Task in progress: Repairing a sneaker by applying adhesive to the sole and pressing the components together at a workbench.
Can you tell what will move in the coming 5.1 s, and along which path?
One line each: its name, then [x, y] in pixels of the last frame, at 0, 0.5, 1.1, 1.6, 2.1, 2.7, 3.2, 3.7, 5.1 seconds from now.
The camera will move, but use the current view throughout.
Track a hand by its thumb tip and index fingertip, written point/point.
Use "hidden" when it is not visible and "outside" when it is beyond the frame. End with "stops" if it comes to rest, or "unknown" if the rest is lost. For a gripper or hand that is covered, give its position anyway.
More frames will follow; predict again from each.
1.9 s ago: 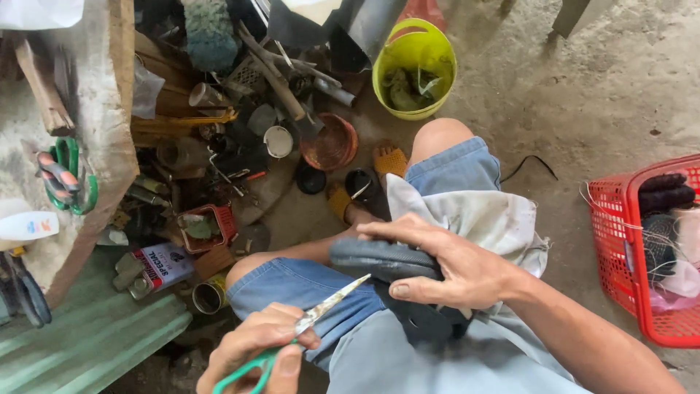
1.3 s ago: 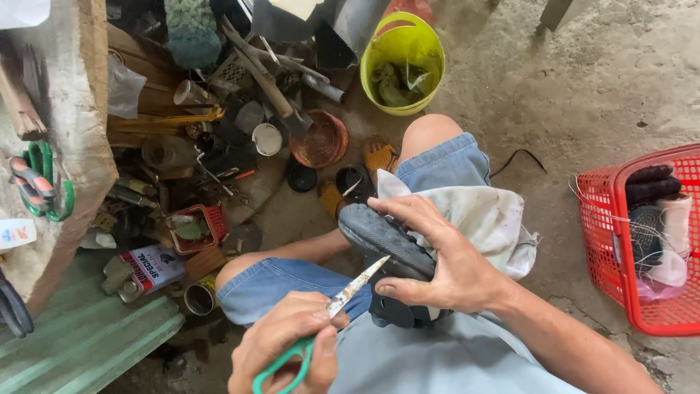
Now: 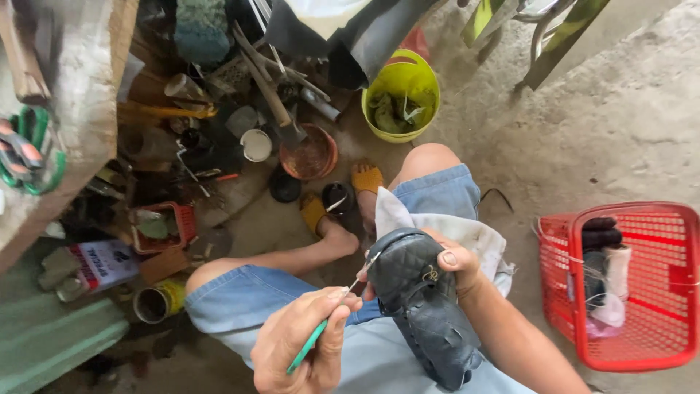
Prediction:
black sneaker: [424, 306] [457, 250] [407, 186] [401, 195] [424, 257] [420, 381] [435, 393] [451, 371] [423, 357]
green-handled scissor blade: [334, 309] [270, 253] [327, 207] [327, 207] [268, 225] outside outside [354, 391] [291, 392]
left hand: [341, 309]/[338, 300] [268, 254]/[278, 252] [328, 203]/[328, 202] [330, 200]/[336, 203] [256, 224]/[264, 225] outside outside outside outside/[294, 373]
right hand: [441, 263]/[370, 262] [500, 202]/[430, 182] [452, 154]/[398, 152] [457, 173]/[388, 170] [460, 213]/[431, 209] [445, 346]/[359, 311] [465, 368]/[370, 315] [476, 308]/[387, 323] [466, 321]/[379, 280]

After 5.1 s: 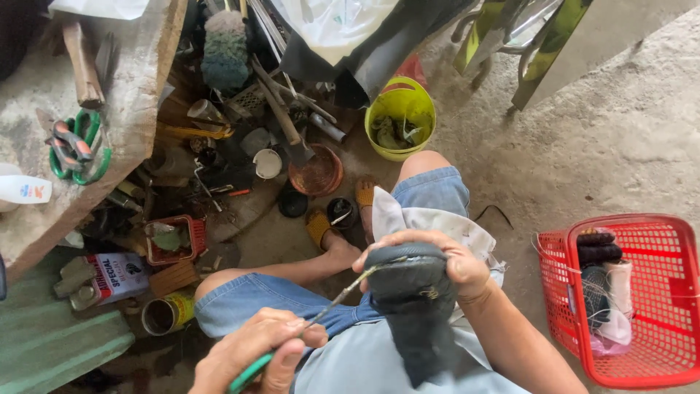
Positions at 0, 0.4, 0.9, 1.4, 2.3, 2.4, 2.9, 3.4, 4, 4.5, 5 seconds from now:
black sneaker: [416, 309] [384, 257] [383, 236] [383, 238] [367, 252] [367, 250] [367, 254] [371, 265] [361, 278] stops
green-handled scissor blade: [301, 329] [305, 320] [348, 286] [361, 288] [330, 311] [335, 303] [350, 297] [366, 310] [303, 291] [309, 291] [311, 290]
left hand: [296, 335]/[303, 316] [300, 320]/[309, 306] [339, 293]/[344, 277] [361, 296]/[365, 274] [341, 322]/[333, 310] [347, 316]/[341, 305] [356, 321]/[362, 302] [368, 335]/[375, 319] [301, 302]/[304, 286] [303, 303]/[308, 290] [307, 295]/[314, 282]
right hand: [451, 271]/[378, 248] [391, 306]/[383, 210] [366, 288]/[400, 200] [378, 271]/[406, 197] [380, 290]/[400, 212] [381, 290]/[400, 212] [381, 292]/[401, 208] [390, 282]/[399, 203] [380, 315]/[386, 215] [373, 298]/[383, 206] [369, 296]/[381, 203]

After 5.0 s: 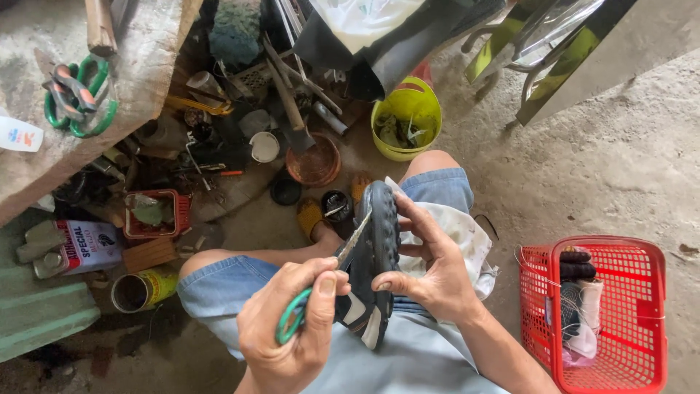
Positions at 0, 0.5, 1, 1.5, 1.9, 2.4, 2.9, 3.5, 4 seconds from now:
black sneaker: [372, 263] [386, 255] [381, 257] [385, 266] [386, 271] [384, 263] [382, 266] [385, 268] [383, 278]
green-handled scissor blade: [330, 271] [364, 275] [362, 278] [382, 320] [333, 303] [332, 284] [373, 292] [382, 317] [327, 307]
left hand: [327, 276]/[333, 264] [361, 304]/[373, 278] [391, 307]/[374, 282] [388, 343]/[389, 328] [337, 317]/[328, 301] [333, 304]/[333, 282] [368, 314]/[375, 299] [373, 336]/[382, 328] [320, 317]/[327, 291]
right hand: [378, 286]/[395, 195] [385, 259]/[402, 191] [383, 254]/[392, 194] [400, 243]/[402, 200] [415, 278]/[412, 199] [402, 301]/[408, 204] [399, 263]/[398, 199] [406, 246]/[396, 207] [417, 275]/[402, 209]

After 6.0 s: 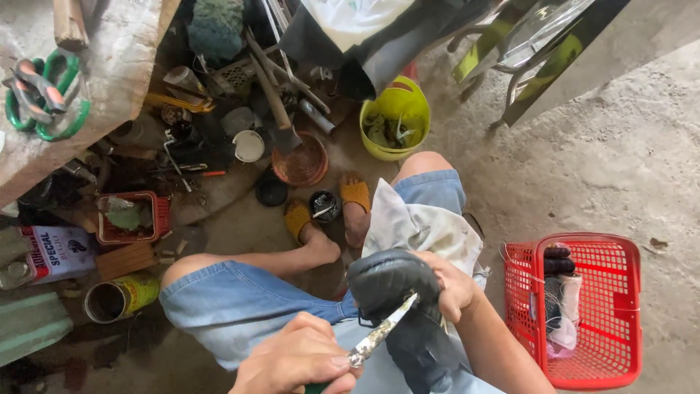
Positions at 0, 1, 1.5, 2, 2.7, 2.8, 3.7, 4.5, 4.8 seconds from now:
black sneaker: [407, 315] [466, 262] [481, 287] [536, 341] [483, 303] [449, 270] [444, 351] [445, 348] [449, 347]
green-handled scissor blade: [355, 356] [293, 285] [307, 209] [315, 218] [293, 220] [286, 214] outside outside [379, 386]
left hand: [356, 371]/[347, 360] [279, 285]/[293, 293] [306, 206]/[307, 209] [314, 213]/[315, 213] [287, 220]/[292, 220] [277, 215]/[284, 216] outside outside/[364, 393] [380, 388]/[375, 383]
right hand: [457, 313]/[381, 270] [528, 223]/[438, 188] [503, 252]/[510, 261] [520, 303]/[532, 306] [539, 261]/[539, 255] [514, 234]/[481, 235] [497, 319]/[386, 284] [505, 355]/[393, 270] [520, 344]/[397, 268]

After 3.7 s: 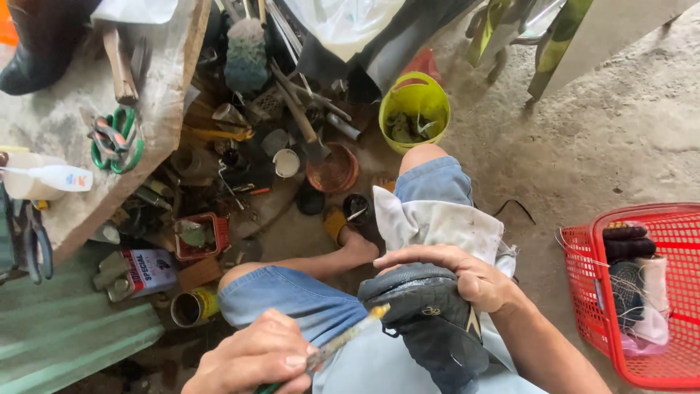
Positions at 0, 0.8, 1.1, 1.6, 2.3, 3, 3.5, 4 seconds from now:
black sneaker: [432, 320] [429, 315] [434, 315] [436, 312] [439, 287] [431, 281] [427, 277] [421, 269]
green-handled scissor blade: [317, 358] [334, 352] [341, 339] [355, 317] [310, 308] [355, 301] [354, 285] [321, 284]
left hand: [309, 378]/[301, 356] [335, 362]/[330, 346] [342, 340]/[337, 336] [352, 325]/[349, 313] [299, 320]/[312, 308] [353, 315]/[352, 293] [352, 296]/[344, 284] [322, 290]/[312, 296]
right hand: [469, 279]/[383, 264] [478, 314]/[384, 249] [493, 302]/[390, 247] [502, 280]/[386, 271] [381, 304]/[319, 295] [380, 300]/[336, 295] unknown

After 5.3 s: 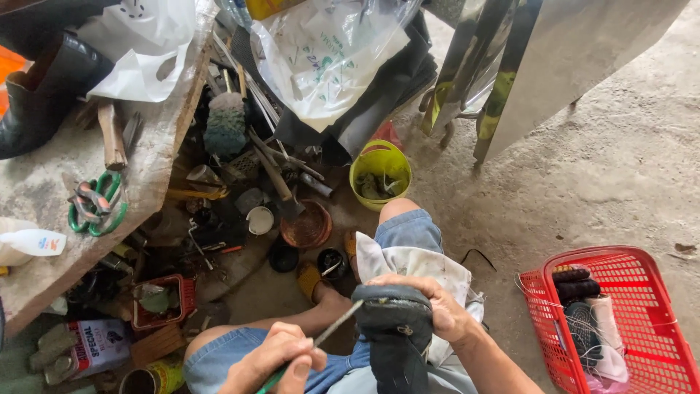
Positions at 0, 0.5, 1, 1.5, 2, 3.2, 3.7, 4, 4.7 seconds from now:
black sneaker: [396, 331] [374, 307] [377, 305] [380, 296] [387, 298] [387, 282] [397, 265] [399, 261] [391, 279]
green-handled scissor blade: [311, 348] [324, 303] [341, 311] [370, 306] [385, 317] [339, 338] [372, 317] [372, 319] [404, 320]
left hand: [305, 350]/[314, 337] [327, 315]/[326, 293] [345, 320]/[343, 305] [376, 324]/[374, 303] [388, 332]/[391, 314] [320, 362]/[332, 333] [360, 339]/[372, 310] [358, 339]/[372, 314] [406, 346]/[399, 321]
right hand: [440, 315]/[374, 288] [381, 304]/[365, 252] [384, 308]/[368, 260] [382, 305]/[380, 252] [396, 297]/[393, 253] [409, 325]/[431, 246] [400, 317]/[446, 255] [399, 312]/[447, 248] [421, 300]/[424, 239]

